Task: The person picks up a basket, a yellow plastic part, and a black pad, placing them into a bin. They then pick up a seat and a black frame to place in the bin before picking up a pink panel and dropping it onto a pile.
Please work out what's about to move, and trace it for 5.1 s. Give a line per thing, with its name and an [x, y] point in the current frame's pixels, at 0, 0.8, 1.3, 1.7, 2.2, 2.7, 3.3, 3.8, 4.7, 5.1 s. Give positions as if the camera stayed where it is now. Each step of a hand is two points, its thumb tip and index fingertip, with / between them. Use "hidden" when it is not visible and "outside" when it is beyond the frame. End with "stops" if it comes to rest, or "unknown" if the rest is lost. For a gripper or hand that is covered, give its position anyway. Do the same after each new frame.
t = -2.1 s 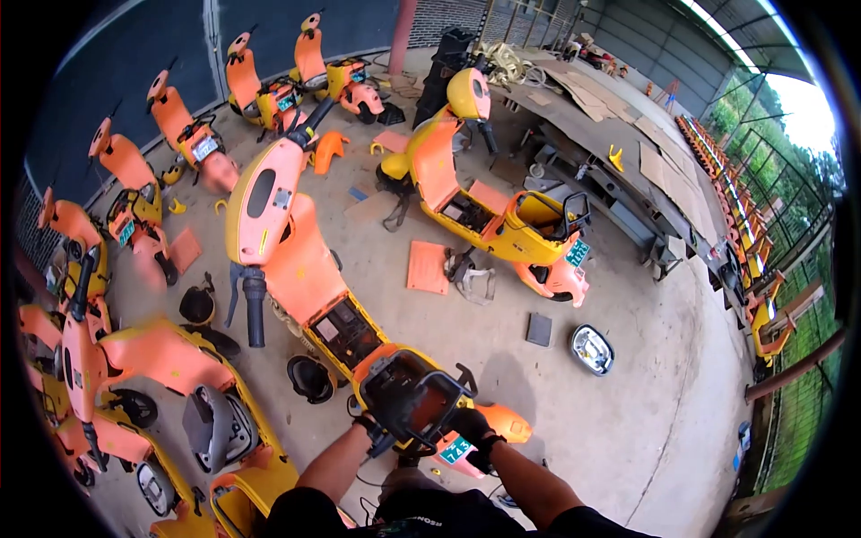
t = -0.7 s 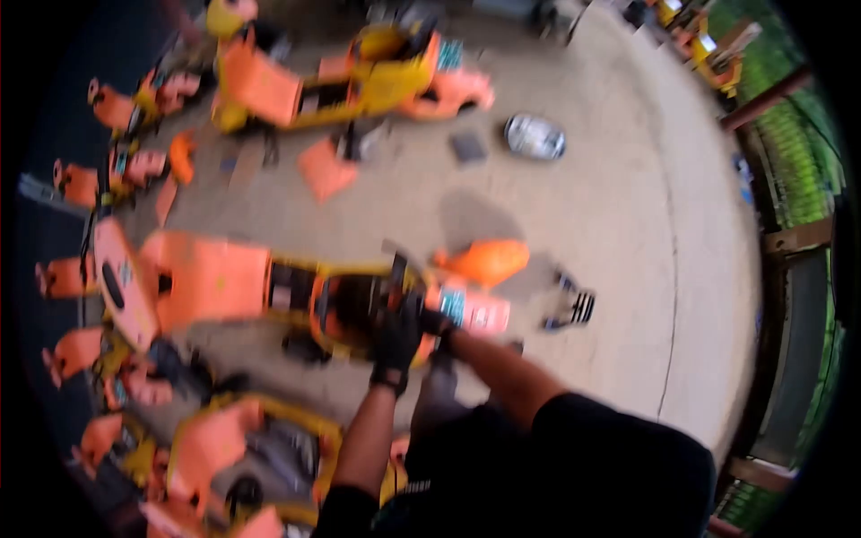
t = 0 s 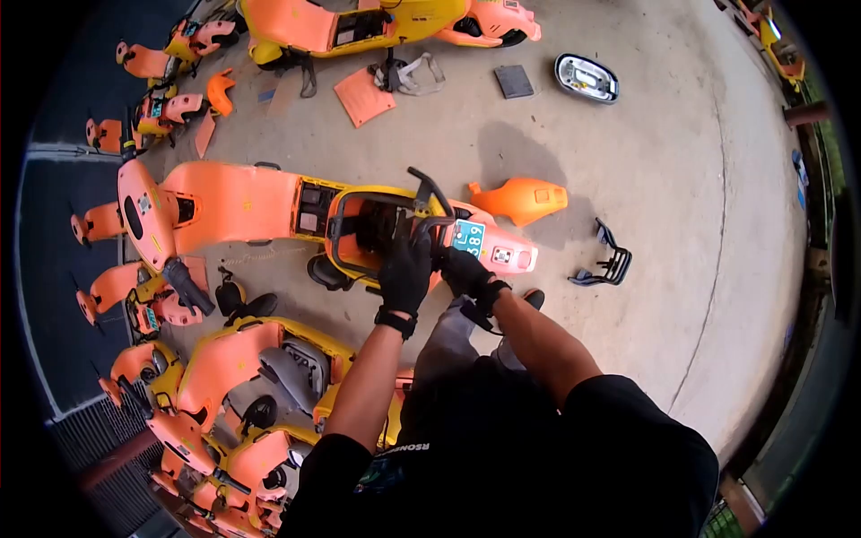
black metal tube rack: [428, 215] [419, 213] [419, 214] [422, 213] [472, 216] [466, 218] [475, 234] [457, 291] [622, 196] [623, 328]
left hand: [423, 242]/[412, 226] [438, 214]/[422, 222] [422, 217]/[403, 221] [448, 218]/[428, 223] [476, 232]/[466, 209] [456, 208]/[444, 200] [469, 231]/[456, 209] [435, 282]/[424, 279] [593, 173]/[585, 172] [650, 305]/[633, 309]
right hand: [442, 244]/[439, 263] [430, 250]/[432, 246] [435, 267]/[438, 264] [424, 252]/[427, 252] [457, 282]/[460, 280] [451, 270]/[452, 262] [678, 300]/[678, 301] [609, 394]/[610, 398] [591, 441]/[595, 435] [553, 467]/[556, 465]

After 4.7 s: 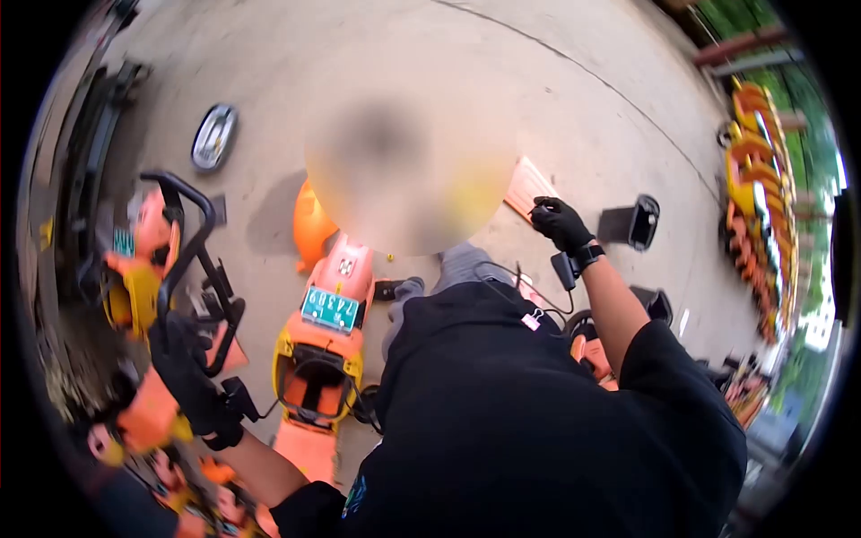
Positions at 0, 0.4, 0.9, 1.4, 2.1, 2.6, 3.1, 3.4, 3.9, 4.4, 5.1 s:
black metal tube rack: [195, 269] [333, 217] [369, 196] [386, 153] [369, 165] [381, 150] [386, 138] stops
yellow plastic cover: [480, 184] [480, 184] [480, 184] [480, 184] [480, 184] [480, 184] [480, 184] [480, 184] [482, 187] [489, 189] [510, 197]
yellow plastic cover: [469, 213] [469, 213] [469, 213] [469, 213] [469, 213] [469, 213] [469, 213] [469, 213] [471, 214] [488, 196] [501, 202]
left hand: [174, 321]/[179, 317] [308, 201]/[317, 216] [372, 166]/[370, 178] [395, 165]/[394, 161] [370, 148]/[373, 151] [375, 137]/[379, 140] [388, 126]/[389, 131] [432, 149]/[428, 148] [480, 178]/[485, 174] [488, 185]/[487, 182] [496, 186]/[496, 180]
right hand: [538, 209]/[535, 199] [579, 237]/[578, 233] [666, 252]/[664, 249] [577, 271]/[580, 273] [593, 248]/[591, 249] [563, 212]/[562, 216] [538, 193]/[535, 198] [515, 195]/[513, 198] [485, 214]/[488, 214] [502, 188]/[503, 188] [544, 202]/[541, 205]

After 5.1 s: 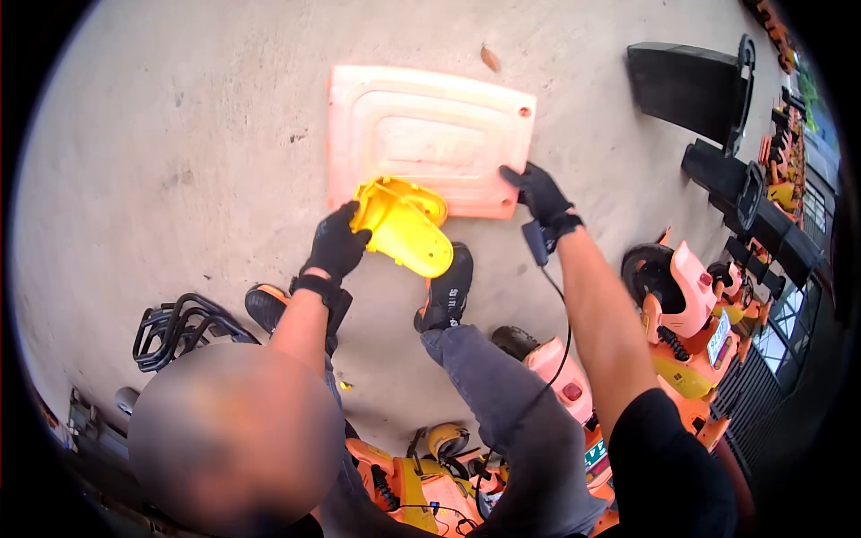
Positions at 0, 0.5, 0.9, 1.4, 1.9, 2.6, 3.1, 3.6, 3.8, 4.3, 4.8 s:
yellow plastic cover: [414, 204] [400, 368] [831, 281] [804, 155] [792, 138] hidden hidden hidden hidden hidden hidden
yellow plastic cover: [406, 234] [396, 396] [816, 302] [801, 167] [791, 145] hidden hidden hidden hidden hidden hidden
pink rectangular panel: [430, 140] [660, 306] [725, 397] [747, 409] [800, 351] [835, 251] hidden hidden hidden [828, 187] [821, 202]
left hand: [364, 230]/[354, 200] [348, 459]/[293, 406] unknown
right hand: [506, 163]/[499, 162] [687, 351]/[677, 344] [723, 429]/[716, 426] [748, 436]/[742, 435] [799, 383]/[794, 381] [832, 290]/[831, 284] [836, 238]/[835, 230] unknown

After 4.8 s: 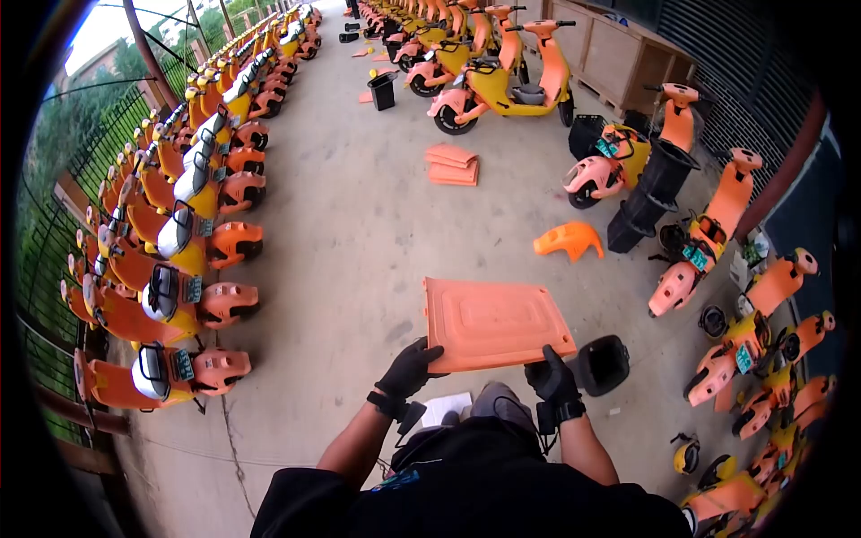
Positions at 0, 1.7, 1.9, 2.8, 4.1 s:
pink rectangular panel: [496, 324] [456, 130] [453, 134] [438, 130] hidden
left hand: [440, 343]/[448, 336] [374, 219]/[369, 222] [376, 202]/[379, 204] [403, 170]/[403, 180] [454, 284]/[456, 286]
right hand: [550, 345]/[539, 345] [462, 127]/[459, 129] [458, 130]/[456, 131] [447, 136]/[448, 135] [286, 300]/[286, 299]

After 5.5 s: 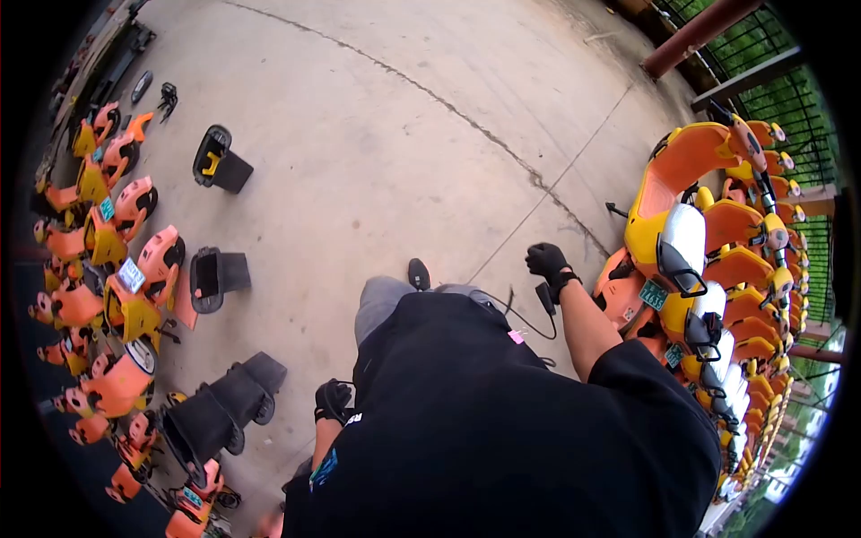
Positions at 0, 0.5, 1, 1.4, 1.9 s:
left hand: [343, 381]/[344, 385] [323, 200]/[325, 203] [453, 234]/[448, 239] [485, 234]/[488, 236] [510, 274]/[512, 282]
right hand: [528, 252]/[527, 255] [557, 285]/[562, 284] [628, 206]/[630, 209] [597, 138]/[595, 143] [542, 160]/[544, 161]

